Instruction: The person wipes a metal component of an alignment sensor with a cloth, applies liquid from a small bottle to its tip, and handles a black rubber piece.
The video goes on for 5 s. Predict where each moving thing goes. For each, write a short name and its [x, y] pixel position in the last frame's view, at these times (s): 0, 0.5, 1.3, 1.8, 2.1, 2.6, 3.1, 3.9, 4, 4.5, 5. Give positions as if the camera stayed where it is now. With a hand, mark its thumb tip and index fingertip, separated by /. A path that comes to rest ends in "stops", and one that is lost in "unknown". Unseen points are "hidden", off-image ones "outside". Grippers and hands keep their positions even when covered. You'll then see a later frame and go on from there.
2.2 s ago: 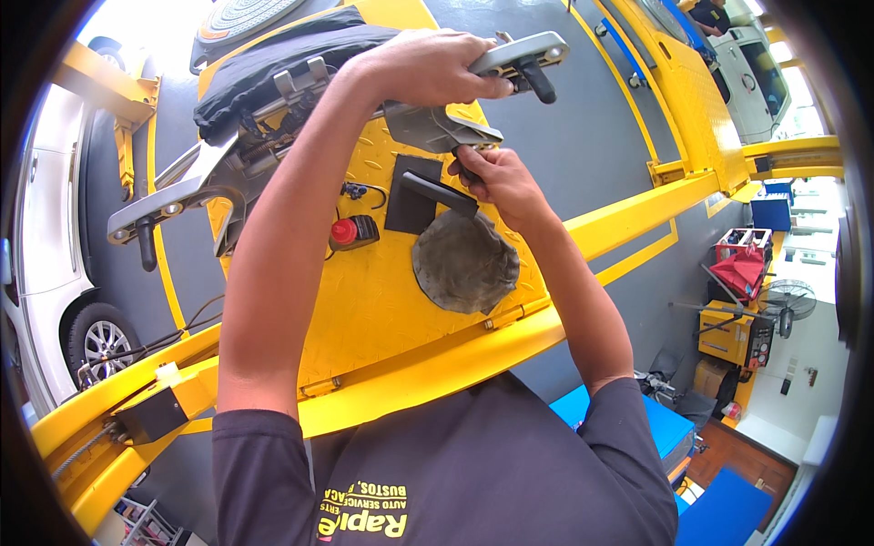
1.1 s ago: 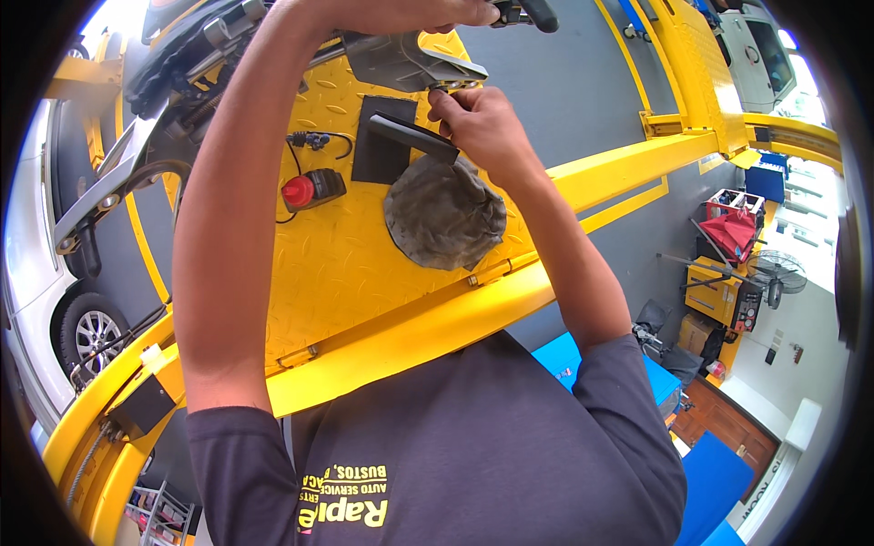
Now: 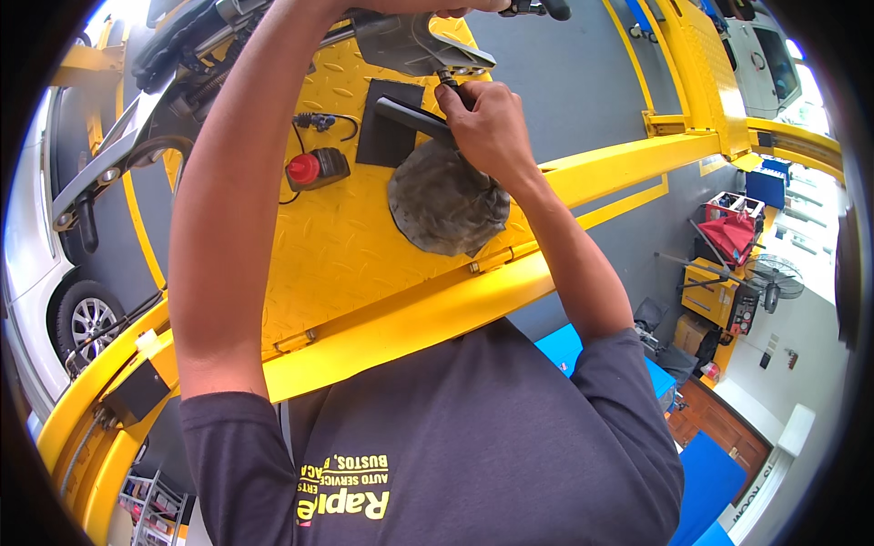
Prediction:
black-handled metal clamp pin: [457, 93] [482, 103] [472, 97] [487, 99] [492, 99] [489, 91] [487, 86] [492, 79] [493, 79] [497, 91] [486, 116]
left hand: [505, 2]/outside [501, 3]/outside [507, 5]/outside [504, 5]/outside [498, 0]/outside [499, 1]/outside [501, 2]/outside [505, 5]/outside [507, 9]/outside [509, 27]/[467, 7] [503, 51]/[471, 25]
right hand: [439, 89]/[457, 109] [482, 107]/[489, 117] [458, 74]/[456, 96] [482, 107]/[491, 116] [490, 107]/[502, 110] [483, 96]/[499, 102] [477, 87]/[493, 93] [476, 80]/[494, 88] [477, 82]/[495, 90] [484, 93]/[501, 102] [479, 123]/[500, 123]

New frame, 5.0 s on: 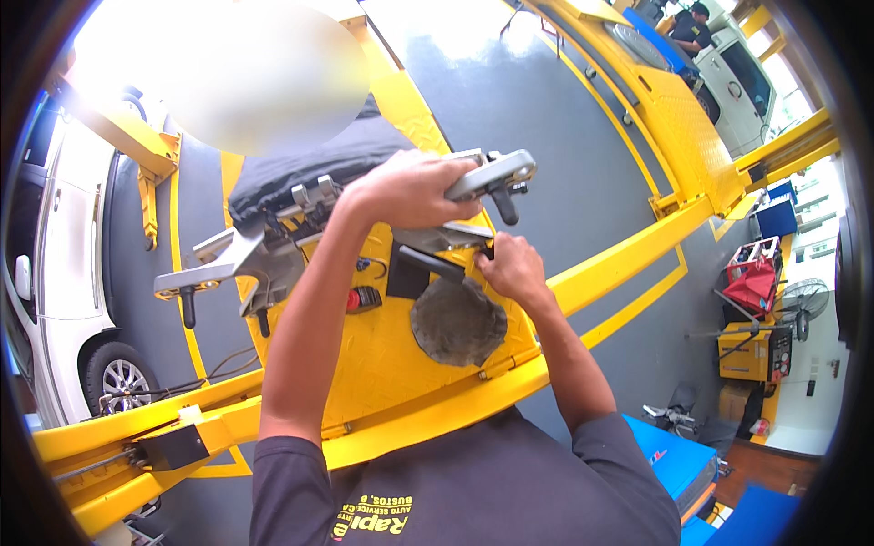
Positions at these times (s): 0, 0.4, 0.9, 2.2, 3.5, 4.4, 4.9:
black-handled metal clamp pin: [486, 251] [486, 266] [490, 270] [496, 284] [480, 274] stops
black-handled metal clamp pin: [505, 206] [505, 206] [505, 206] [505, 206] [505, 206] [514, 231] [520, 234]
left hand: [477, 208]/[456, 187] [478, 231]/[467, 208] [476, 229]/[486, 180] [491, 226]/[489, 169] [483, 224]/[474, 162] [487, 227]/[489, 173] [488, 227]/[489, 175]
right hand: [480, 258]/[498, 255] [482, 274]/[499, 272] [481, 271]/[498, 277] [485, 286]/[504, 294] [470, 282]/[476, 282] [493, 216]/[526, 209] [503, 219]/[502, 236]

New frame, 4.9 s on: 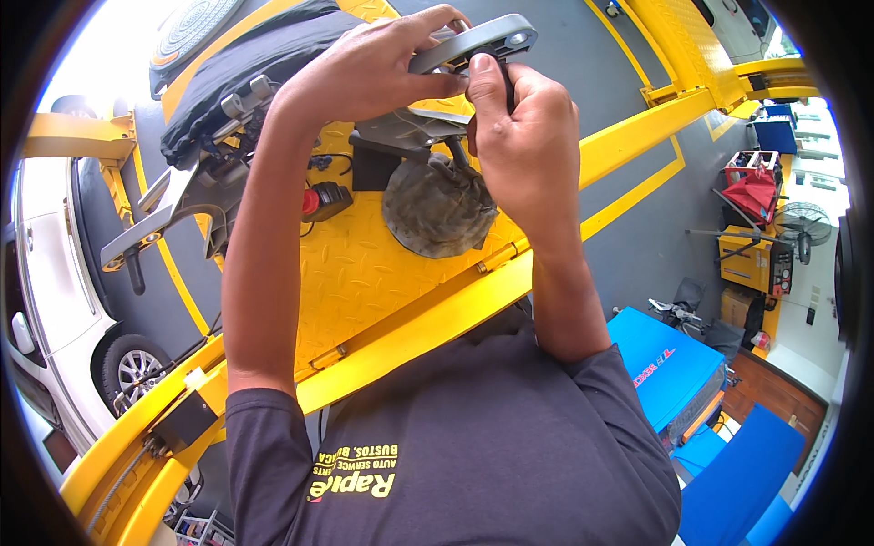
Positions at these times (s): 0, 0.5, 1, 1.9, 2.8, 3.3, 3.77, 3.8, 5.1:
black-handled metal clamp pin: [504, 86] [509, 81] [503, 84] [501, 84] [486, 169] [414, 257] [371, 257] [370, 256] [403, 240]
rolled dark gray sheet: [389, 149] [389, 149] [389, 149] [389, 149] [389, 149] [389, 149] [389, 149] [384, 150] [398, 204]
left hand: [461, 84]/[455, 30] [464, 78]/[465, 26] [452, 77]/[465, 29] [463, 78]/[462, 36] [441, 64]/outside [419, 272]/[415, 255] [386, 260]/[375, 247] [386, 258]/[374, 246] [416, 218]/[397, 186]
right hand: [478, 67]/[481, 93] [479, 65]/[471, 98] [471, 68]/[496, 79] [472, 73]/[495, 76] [475, 176]/[465, 169] [418, 272]/[411, 244] [433, 218]/[430, 194] [428, 218]/[426, 194] [443, 218]/[445, 206]

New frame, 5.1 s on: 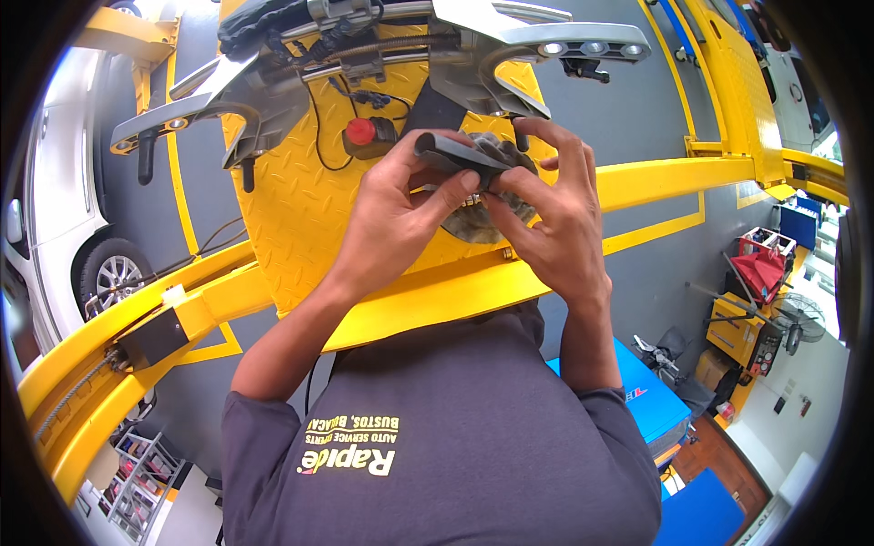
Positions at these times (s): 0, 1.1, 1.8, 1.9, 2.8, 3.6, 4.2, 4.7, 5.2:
black-handled metal clamp pin: [457, 199] hidden hidden hidden hidden hidden [490, 203] stops
rolled dark gray sheet: [467, 160] [436, 192] [446, 178] [433, 181] [433, 183] [419, 187] [525, 149] [572, 159] [612, 102]
left hand: [476, 181]/[462, 145] [414, 178]/[426, 167] [406, 174]/[407, 157] [387, 169]/[389, 143] [390, 162]/[400, 147] [382, 171]/[396, 157] [511, 103]/[527, 101] [566, 97]/[575, 91] [593, 19]/[592, 17]
right hand: [499, 190]/[505, 179] [456, 207]/[459, 184] [469, 198]/[468, 168] [450, 203]/[451, 170] [453, 205]/[455, 170] [464, 201]/[443, 179] [531, 185]/[552, 148] [570, 164]/[586, 153] [611, 107]/[616, 108]

